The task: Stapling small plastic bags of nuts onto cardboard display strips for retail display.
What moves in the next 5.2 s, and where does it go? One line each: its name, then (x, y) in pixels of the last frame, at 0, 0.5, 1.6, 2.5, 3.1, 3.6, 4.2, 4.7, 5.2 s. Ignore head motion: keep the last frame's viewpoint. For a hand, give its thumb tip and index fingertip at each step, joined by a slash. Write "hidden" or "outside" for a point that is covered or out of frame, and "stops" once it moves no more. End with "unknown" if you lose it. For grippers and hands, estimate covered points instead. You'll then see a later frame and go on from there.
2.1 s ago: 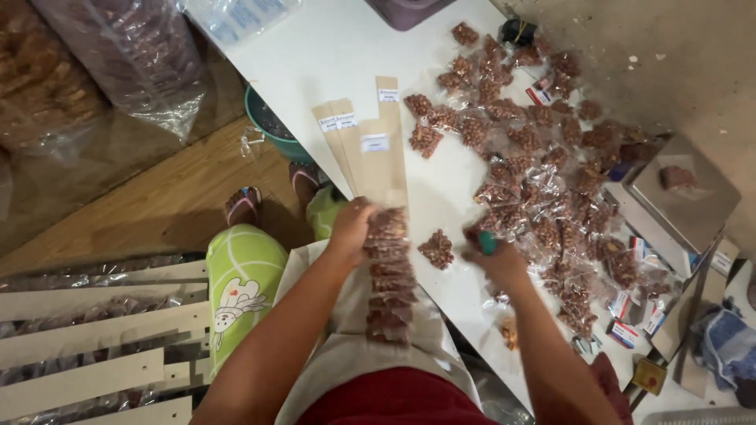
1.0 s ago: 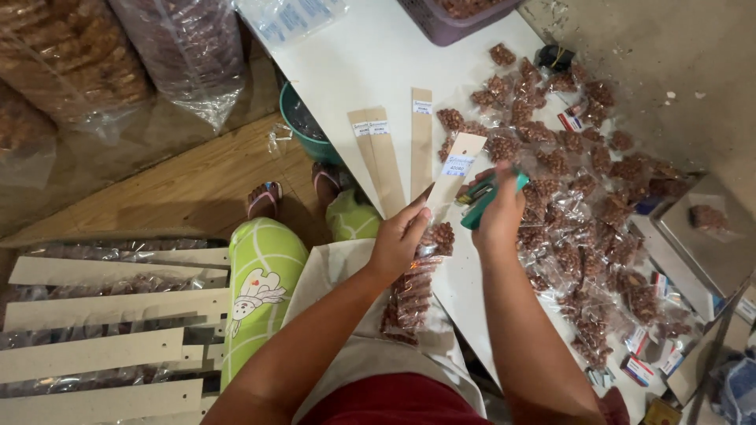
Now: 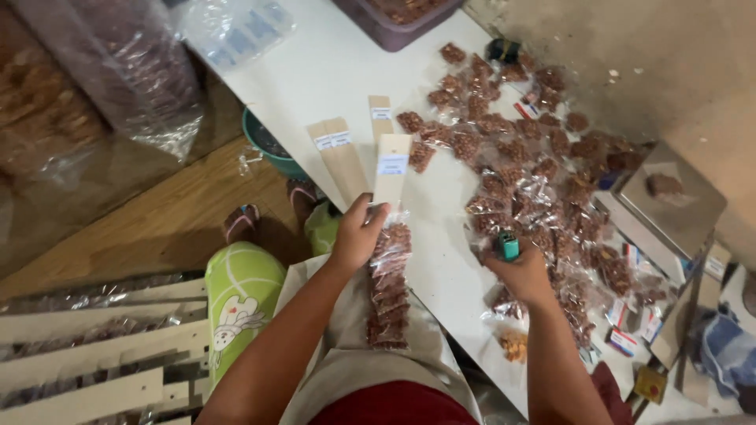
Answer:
teal stapler: (508, 246) (449, 193) (463, 275) (401, 326) (387, 290) (377, 275) (405, 171) (422, 163) (439, 156)
labelled cardboard display strip: (389, 236) (402, 239) (374, 229) (373, 228) (373, 233) (373, 234) (372, 233) (385, 227) (384, 229)
small bag of nuts: (487, 249) (410, 231) (373, 201) (374, 200) (375, 203) (376, 204) (372, 202) hidden hidden
small bag of nuts: (421, 156) (421, 156) (421, 156) (421, 156) (421, 156) (421, 156) (426, 160) (384, 192) (393, 198)
left hand: (393, 207)/(385, 198) (402, 202)/(403, 194) (361, 185)/(361, 187) (353, 183)/(361, 188) (362, 186)/(359, 188) (360, 184)/(357, 186) (366, 177)/(353, 179) (373, 165)/(383, 165) (382, 178)/(384, 167)
right hand: (480, 263)/(491, 251) (410, 204)/(428, 196) (440, 285)/(443, 279) (402, 341)/(390, 317) (387, 312)/(374, 262) (382, 294)/(372, 262) (399, 181)/(415, 167) (399, 175)/(407, 172) (433, 134)/(431, 139)

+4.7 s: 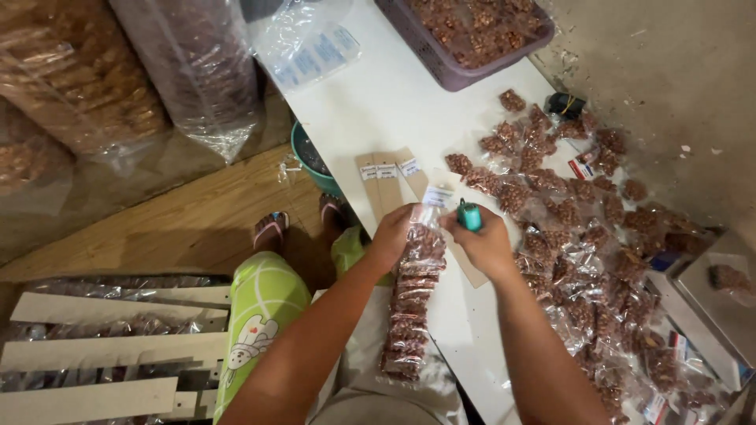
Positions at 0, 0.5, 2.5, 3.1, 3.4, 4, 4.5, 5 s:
teal stapler: (469, 216) (490, 215) (491, 330) (462, 289) (426, 289) (528, 315) (541, 255) (458, 274)
labelled cardboard display strip: (419, 274) (418, 276) outside hidden hidden hidden hidden hidden
labelled cardboard display strip: hidden hidden hidden (394, 230) (398, 218) (365, 178) (342, 143) (435, 176)
labelled cardboard display strip: (431, 203) (431, 203) (431, 203) (444, 221) (429, 214) stops
stack of labelled cardboard strips: (383, 189) (383, 189) (383, 189) (393, 218) (400, 210) stops
small bag of nuts: hidden hidden hidden hidden hidden hidden (559, 237) (412, 307)
left hand: (418, 209)/(427, 210) (425, 225)/(428, 212) outside (427, 301)/(391, 278) (390, 266)/(378, 273) (355, 251)/(360, 249) (352, 260)/(354, 257) (411, 268)/(412, 264)
right hand: (443, 224)/(451, 222) (487, 192)/(483, 195) (480, 232)/(459, 218) (462, 306)/(466, 283) (424, 305)/(425, 276) (523, 330)/(530, 288) (535, 276)/(544, 254) (435, 283)/(439, 287)

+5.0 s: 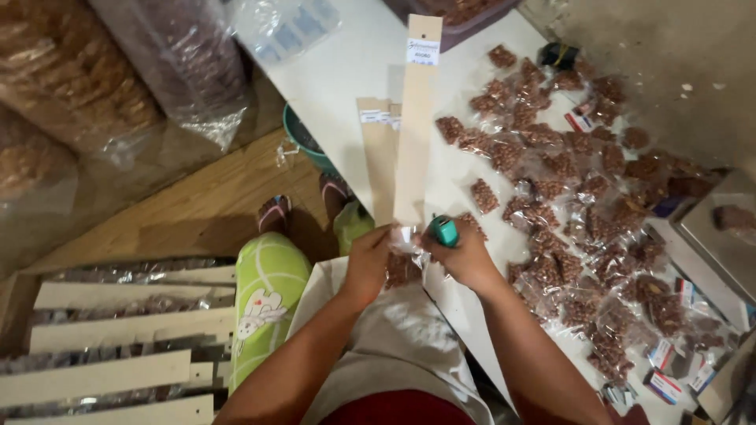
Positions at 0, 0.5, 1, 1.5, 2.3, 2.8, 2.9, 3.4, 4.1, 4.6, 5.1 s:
teal stapler: (444, 230) (453, 221) (447, 214) (475, 269) (469, 225) (464, 214) (464, 216) (451, 262) (468, 215) (458, 210) (533, 230)
labelled cardboard display strip: (415, 136) (413, 120) (468, 115) (399, 164) (448, 131) (506, 130) (544, 135) (388, 161) (450, 123) (522, 153) (403, 205)
small bag of nuts: (402, 267) (416, 257) (418, 255) (395, 260) hidden hidden hidden hidden hidden hidden hidden
small bag of nuts: (463, 265) (463, 265) (461, 264) (458, 264) (424, 255) (430, 248) (424, 249) (394, 254) hidden hidden hidden
small bag of nuts: (471, 224) (471, 224) (471, 224) (471, 224) hidden hidden hidden (465, 231) (422, 250) (410, 266) (401, 279)
left hand: (398, 229)/(400, 227) (403, 227)/(408, 220) (421, 232)/(420, 219) (395, 222)/(394, 222) (419, 235)/(423, 228) (427, 238)/(435, 215) (425, 242)/(435, 217) (392, 231)/(391, 227) (412, 226)/(416, 223) (430, 238)/(435, 216) (401, 249)/(396, 242)
right hand: (422, 241)/(426, 244) (424, 235)/(434, 235) (463, 172)/(472, 188) (458, 289)/(474, 276) (439, 232)/(445, 232) (496, 169)/(470, 186) (496, 178)/(465, 196) (446, 268)/(459, 253) (445, 213)/(446, 213) (489, 177)/(461, 193) (515, 240)/(541, 233)

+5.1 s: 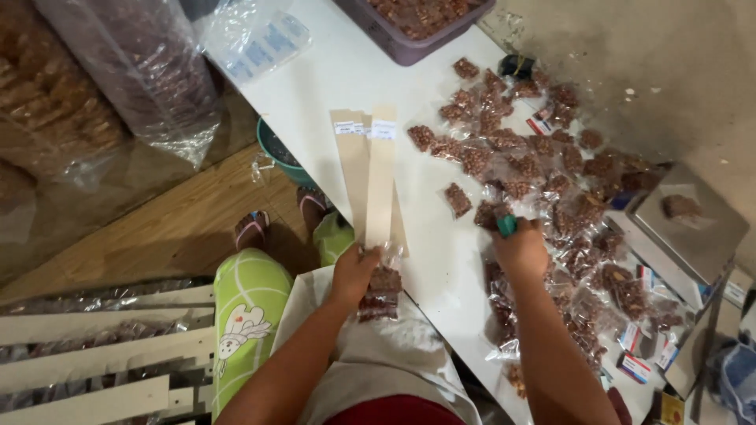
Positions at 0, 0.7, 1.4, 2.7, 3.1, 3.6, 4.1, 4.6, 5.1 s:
teal stapler: (506, 224) (441, 221) (486, 233) (447, 224) (459, 234) (509, 263) (448, 237) (440, 221) (502, 238)
labelled cardboard display strip: (380, 207) (416, 169) (448, 195) (430, 204) (472, 208) (389, 238) (409, 227) (424, 222) (407, 243)
small bag of nuts: (487, 216) (402, 258) (430, 288) hidden hidden hidden hidden hidden hidden
small bag of nuts: hidden hidden hidden (416, 266) (436, 273) (397, 279) hidden hidden hidden
small bag of nuts: hidden hidden hidden hidden hidden (495, 277) (405, 268) (417, 265) (415, 267)
left hand: (381, 250)/(375, 243) (396, 233)/(399, 225) (418, 258)/(420, 254) (405, 245)/(410, 225) (428, 258)/(434, 235) (393, 249)/(388, 251) (398, 240)/(405, 239) (407, 249)/(408, 235) (407, 250)/(406, 246)
right hand: (489, 234)/(512, 227) (418, 231)/(421, 226) (467, 225)/(469, 226) (468, 186)/(451, 201) (481, 191)/(460, 198) (489, 275)/(513, 273) (418, 246)/(424, 244) (462, 182)/(443, 197) (481, 255)/(500, 247)

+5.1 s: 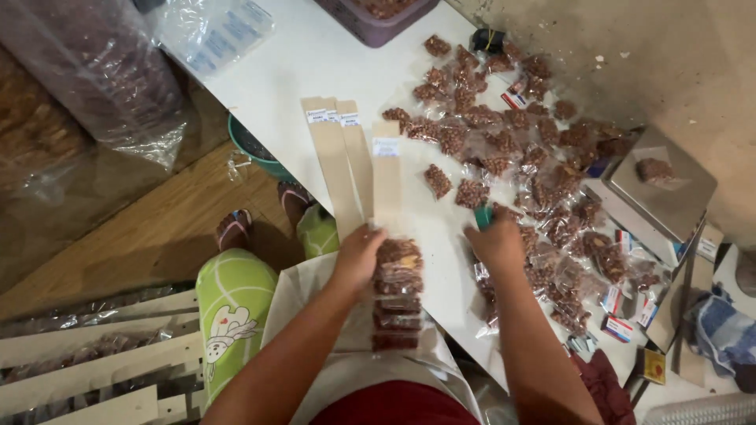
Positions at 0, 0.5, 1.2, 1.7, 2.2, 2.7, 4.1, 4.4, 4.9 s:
teal stapler: (483, 217) (451, 230) (425, 199) (457, 205) (480, 244) (429, 203) (505, 250) (455, 215) (458, 186)
small bag of nuts: (502, 216) (406, 266) (388, 249) (401, 254) hidden hidden hidden hidden hidden
small bag of nuts: hidden hidden hidden hidden (434, 266) (396, 241) (387, 233) hidden hidden
small bag of nuts: hidden hidden hidden hidden hidden hidden (486, 258) (398, 252) (405, 233)
left hand: (390, 237)/(388, 234) (382, 230)/(380, 219) (374, 234)/(376, 212) (388, 229)/(378, 217) (385, 224)/(377, 214) (392, 220)/(390, 204) (381, 208)/(366, 203) (388, 204)/(385, 194) (397, 213)/(396, 200)
right hand: (464, 235)/(483, 226) (433, 247)/(430, 232) (436, 163)/(420, 181) (434, 206)/(450, 198) (453, 257)/(456, 249) (396, 213)/(410, 208) (488, 265)/(509, 251) (428, 228)/(431, 219) (448, 162)/(441, 173)

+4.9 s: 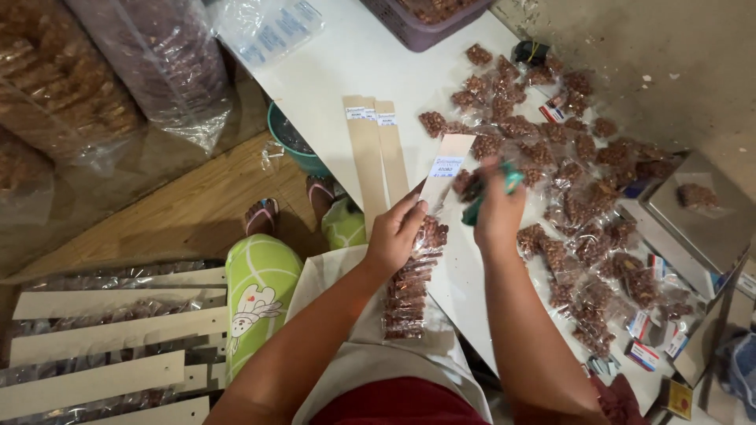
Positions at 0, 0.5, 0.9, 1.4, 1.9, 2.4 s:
teal stapler: (491, 191) (476, 201) (560, 272) (484, 205) (508, 177) (466, 171)
labelled cardboard display strip: (422, 230) (437, 240) (411, 233) (423, 234) (417, 234) (422, 240)
small bag of nuts: (432, 233) (445, 242) (417, 229) hidden hidden hidden
small bag of nuts: hidden hidden (539, 244) (431, 226) (431, 217) (435, 226)
left hand: (428, 211)/(427, 200) (439, 227)/(446, 207) (411, 197)/(406, 198) (424, 189)/(430, 190) (419, 200)/(420, 185) (433, 208)/(437, 168)
right hand: (484, 166)/(475, 177) (507, 169)/(488, 180) (552, 278)/(563, 269) (451, 205)/(465, 198) (509, 145)/(504, 154) (501, 140)/(483, 152)

